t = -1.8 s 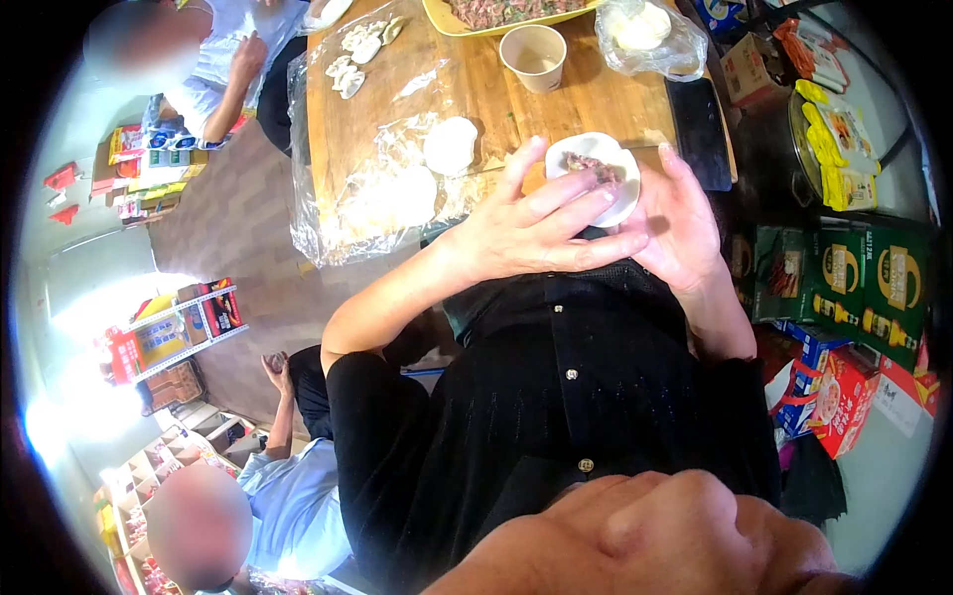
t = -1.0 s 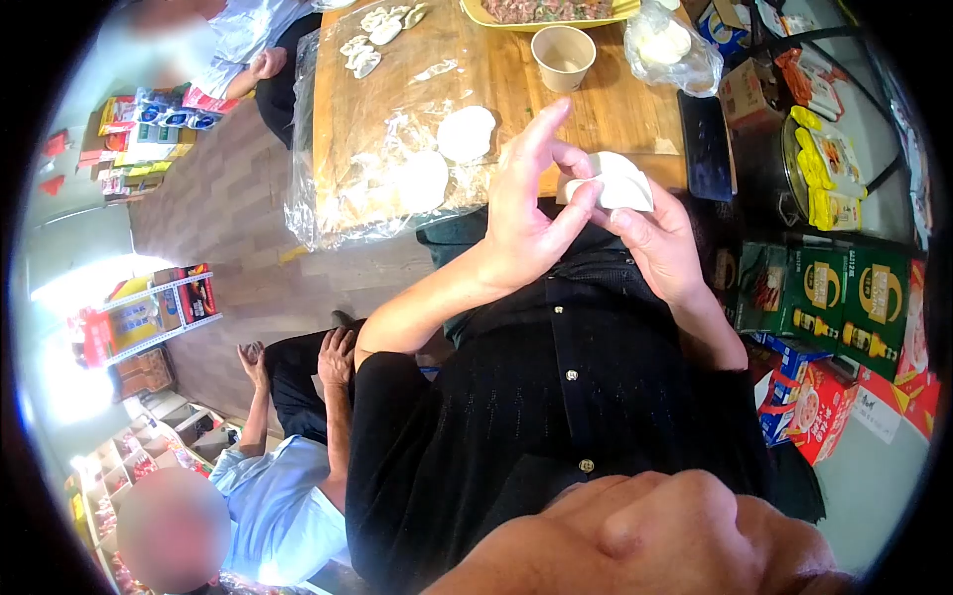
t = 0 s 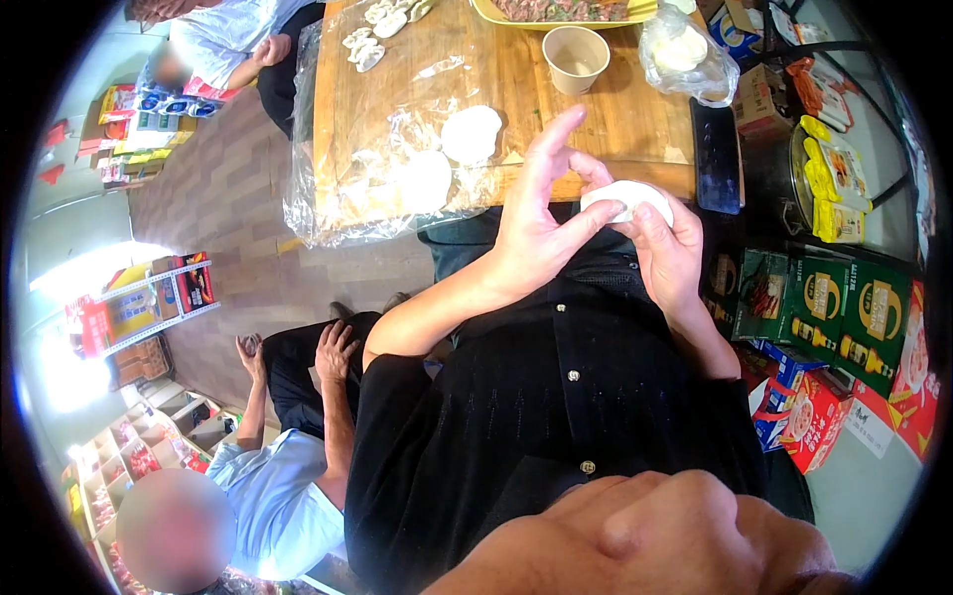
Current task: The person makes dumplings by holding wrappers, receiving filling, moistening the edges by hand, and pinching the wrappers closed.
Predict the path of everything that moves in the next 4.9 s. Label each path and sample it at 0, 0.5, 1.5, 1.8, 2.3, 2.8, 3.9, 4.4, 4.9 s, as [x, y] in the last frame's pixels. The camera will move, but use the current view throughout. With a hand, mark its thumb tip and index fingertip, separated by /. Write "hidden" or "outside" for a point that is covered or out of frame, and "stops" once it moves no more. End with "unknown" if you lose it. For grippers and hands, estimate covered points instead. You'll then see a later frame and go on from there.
white dumpling with meat filling: [627, 201] [614, 199] [594, 204] [583, 207] [557, 207] [503, 212] [409, 227] [417, 235] [421, 234]
left hand: [615, 208]/[573, 108] [611, 212]/[587, 117] [585, 210]/[555, 136] [580, 216]/[542, 135] [557, 211]/[511, 136] [497, 214]/[455, 169] [398, 230]/[414, 209] [424, 241]/[433, 218] [428, 234]/[435, 226]
right hand: [642, 208]/[619, 183] [619, 207]/[607, 187] [626, 206]/[607, 189] [613, 208]/[598, 195] [579, 208]/[574, 192] [518, 213]/[512, 196] [446, 218]/[432, 172] [457, 229]/[438, 177] [445, 239]/[416, 198]

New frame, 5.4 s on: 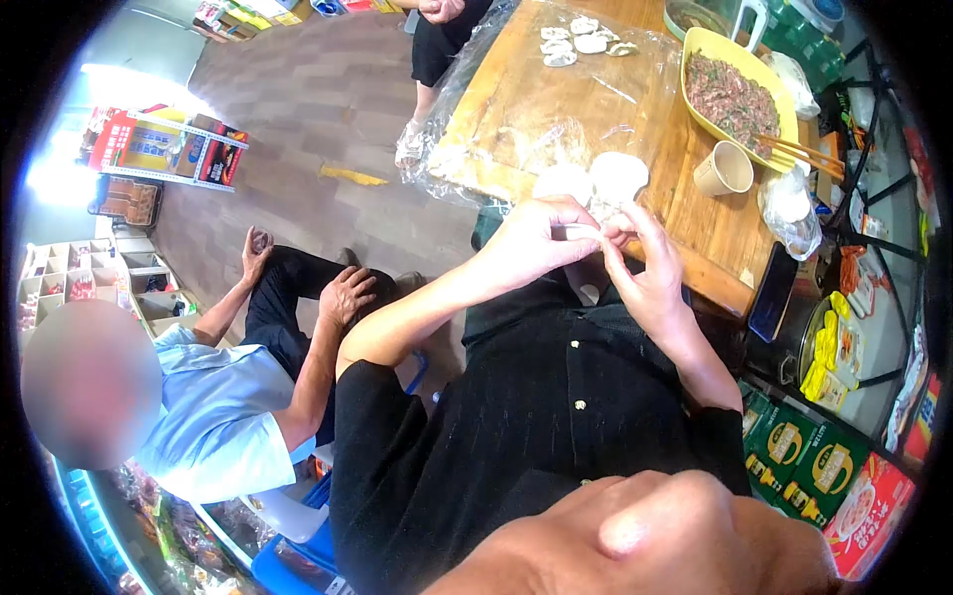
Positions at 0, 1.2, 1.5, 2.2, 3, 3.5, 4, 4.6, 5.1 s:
left hand: [594, 246]/[594, 238] [590, 225]/[588, 217] [591, 232]/[592, 223] [588, 230]/[588, 221] [582, 228]/[583, 219] [581, 232]/[579, 216] [576, 235]/[579, 224] [578, 235]/[582, 215] [576, 217]/[581, 201]
right hand: [606, 243]/[622, 199] [607, 242]/[628, 194] [605, 236]/[631, 190] [601, 237]/[620, 191] [595, 236]/[612, 190] [602, 235]/[619, 186] [593, 240]/[592, 202] [594, 238]/[588, 206] [597, 224]/[595, 187]

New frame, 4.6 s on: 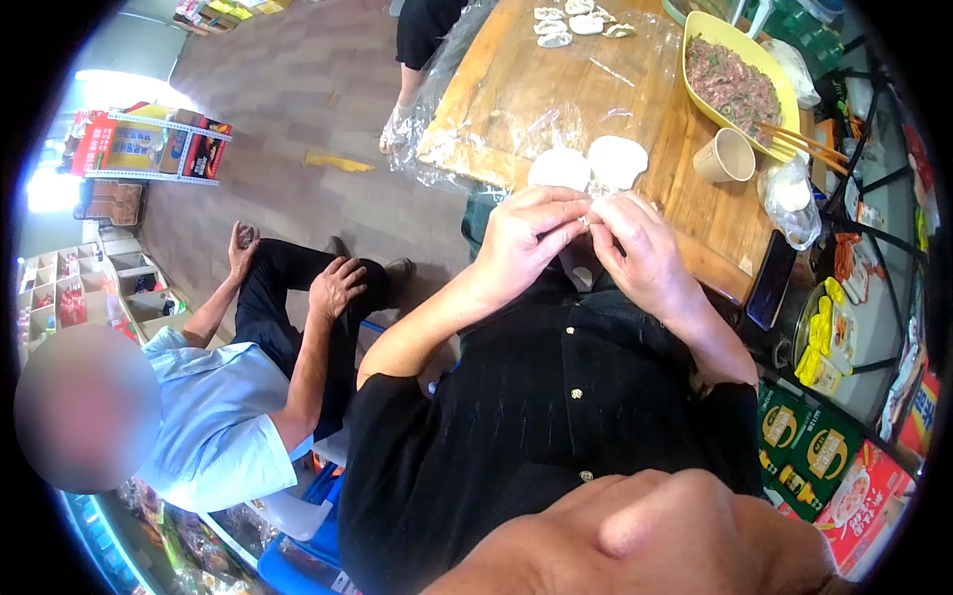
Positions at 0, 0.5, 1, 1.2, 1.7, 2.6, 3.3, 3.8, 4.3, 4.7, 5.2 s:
white dumpling with meat filling: [585, 223] [589, 206] [578, 209] [572, 204] [575, 195] [604, 198] [612, 192] [616, 199] [608, 182] [603, 128] [605, 36]
left hand: [580, 226]/[585, 205] [577, 207]/[582, 190] [573, 206]/[575, 193] [577, 208]/[583, 194] [572, 200]/[577, 182] [585, 203]/[605, 170] [599, 191]/[621, 171] [604, 205]/[626, 184] [612, 208]/[639, 124] [614, 142]/[633, 85] [608, 44]/[620, 18]
right hand: [597, 230]/[595, 199] [601, 215]/[600, 177] [595, 219]/[577, 181] [594, 215]/[573, 177] [592, 206]/[576, 159] [641, 159]/[591, 158] [644, 145]/[590, 151] [643, 151]/[594, 151] [661, 142]/[607, 139] [671, 154]/[623, 145] [724, 199]/[692, 168]

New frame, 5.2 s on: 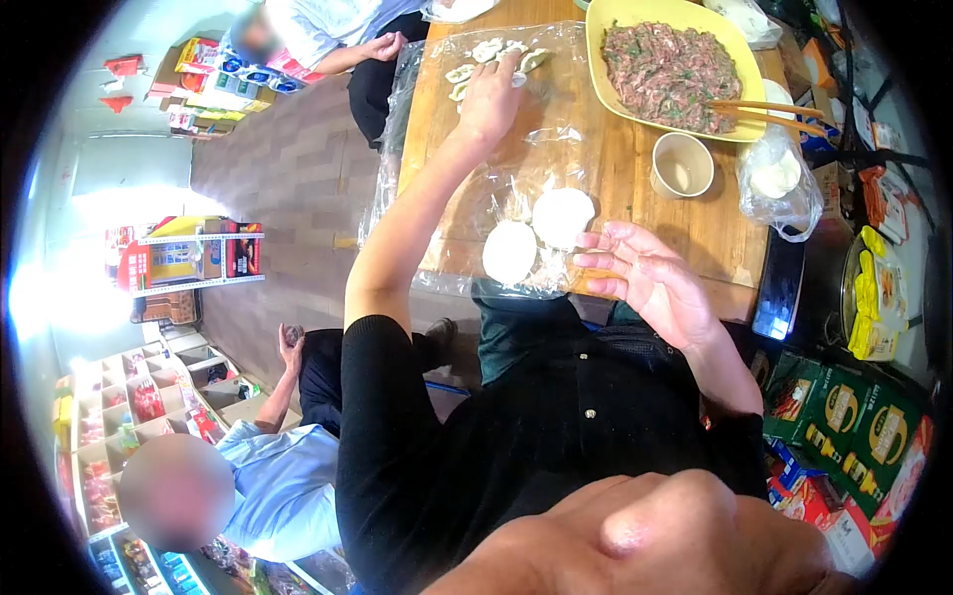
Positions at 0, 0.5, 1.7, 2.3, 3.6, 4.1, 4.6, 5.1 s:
round white dumpling wrapper: [563, 217] [563, 217] [563, 217] [567, 214] [582, 221] [579, 308] [555, 343] [579, 329]
pair of wooden chopsticks: [767, 115] [767, 115] [767, 115] [767, 115] [767, 115] [767, 115] [767, 115] [783, 90]
left hand: [517, 88]/[516, 53] [505, 127]/[503, 113] [558, 257]/[558, 251] [552, 266]/[558, 247] [550, 231]/[553, 202] [527, 290]/[577, 281] [509, 340]/[572, 330] [565, 325]/[607, 313]
right hand: [642, 258]/[603, 227] [701, 304]/[666, 268] [630, 374]/[623, 354] [591, 281]/[583, 250] [585, 235]/[583, 225] [557, 319]/[571, 306] [784, 155]/[784, 150] [776, 70]/[765, 66]

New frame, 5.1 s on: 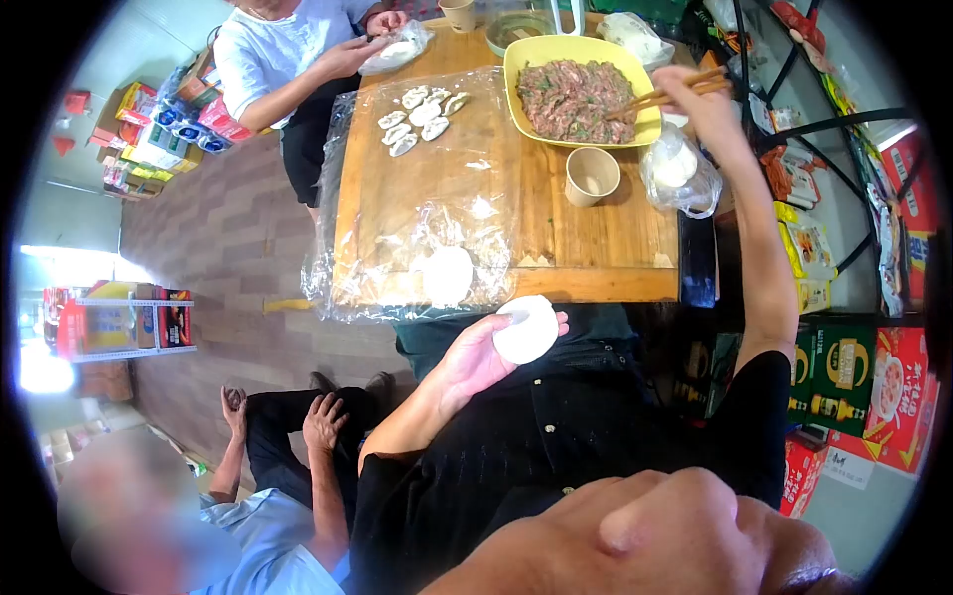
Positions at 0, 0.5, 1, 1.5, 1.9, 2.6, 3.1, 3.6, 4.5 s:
round white dumpling wrapper: [524, 329] [539, 315] [533, 309] [534, 305] [532, 304] [531, 304] [530, 284] [554, 275] [554, 286]
pair of wooden chopsticks: [670, 92] [629, 99] [619, 99] [613, 107] [616, 111] [621, 103] [635, 109] [637, 249] [649, 261]
left hand: [514, 316]/[548, 304] [527, 307]/[549, 297] [515, 303]/[541, 294] [517, 299]/[544, 288] [516, 299]/[541, 289] [516, 299]/[541, 286] [481, 251]/[537, 255] [473, 225]/[567, 242] [485, 246]/[559, 258]
right hand: [662, 78]/[654, 77] [622, 91]/[615, 83] [611, 92]/[600, 86] [607, 100]/[600, 95] [608, 104]/[600, 98] [619, 93]/[607, 90] [655, 94]/[636, 90] [700, 241]/[678, 218] [713, 252]/[701, 245]

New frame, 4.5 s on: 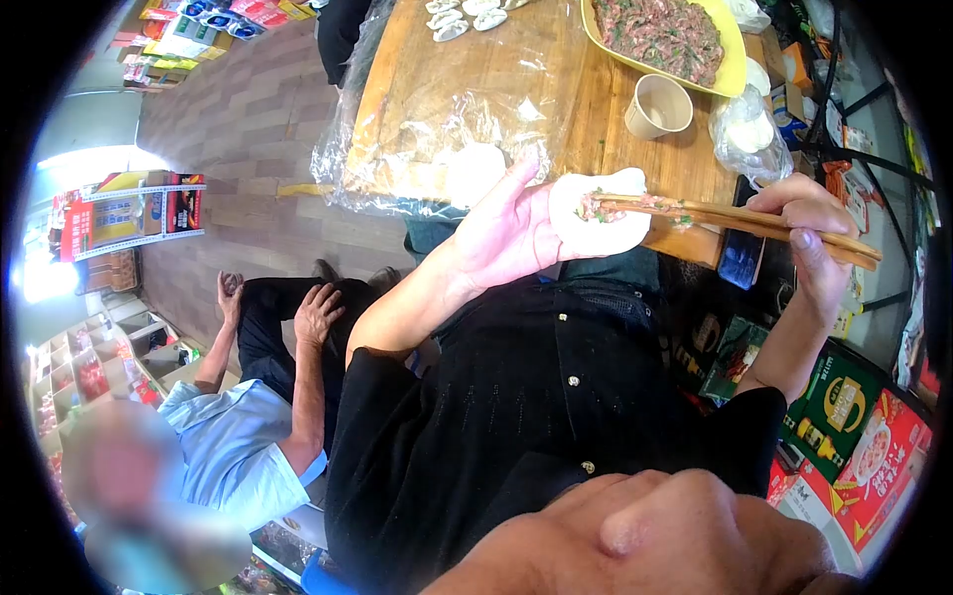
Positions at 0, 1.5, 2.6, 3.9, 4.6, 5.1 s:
round white dumpling wrapper: [599, 213] [590, 215] [694, 262] [704, 266] [719, 243] [725, 238]
pair of wooden chopsticks: [730, 219] [812, 114] hidden hidden hidden hidden
left hand: [529, 146]/[613, 182] [522, 157]/[592, 184] [698, 258]/[690, 219] [711, 281]/[724, 233] [693, 154]/[682, 123] [690, 150]/[663, 126]
right hand: [798, 238]/[782, 224] [838, 114]/[825, 93] [734, 255]/[703, 229] [761, 252]/[716, 222] [774, 230]/[714, 196] [775, 232]/[726, 196]

